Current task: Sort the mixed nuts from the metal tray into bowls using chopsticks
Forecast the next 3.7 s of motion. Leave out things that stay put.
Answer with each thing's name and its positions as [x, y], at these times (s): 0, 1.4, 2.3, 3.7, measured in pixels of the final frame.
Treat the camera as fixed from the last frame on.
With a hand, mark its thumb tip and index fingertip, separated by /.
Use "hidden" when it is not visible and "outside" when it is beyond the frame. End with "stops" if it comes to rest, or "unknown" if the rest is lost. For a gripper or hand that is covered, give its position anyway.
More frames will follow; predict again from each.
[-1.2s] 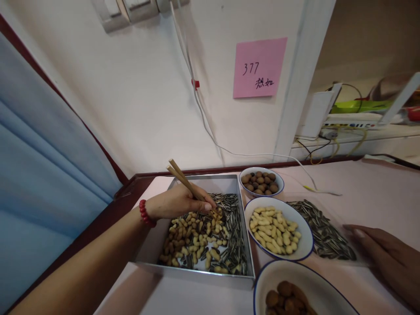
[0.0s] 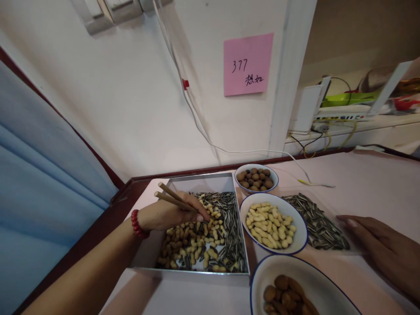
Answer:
pair of wooden chopsticks: [184, 204] [179, 207] [178, 208] [204, 177]
left hand: [207, 220]/[211, 221] [203, 224]/[206, 225] [203, 225]/[203, 226] [241, 182]/[236, 186]
right hand: [348, 223]/[339, 224] [345, 220]/[335, 224] [346, 220]/[336, 225] [338, 215]/[325, 218]

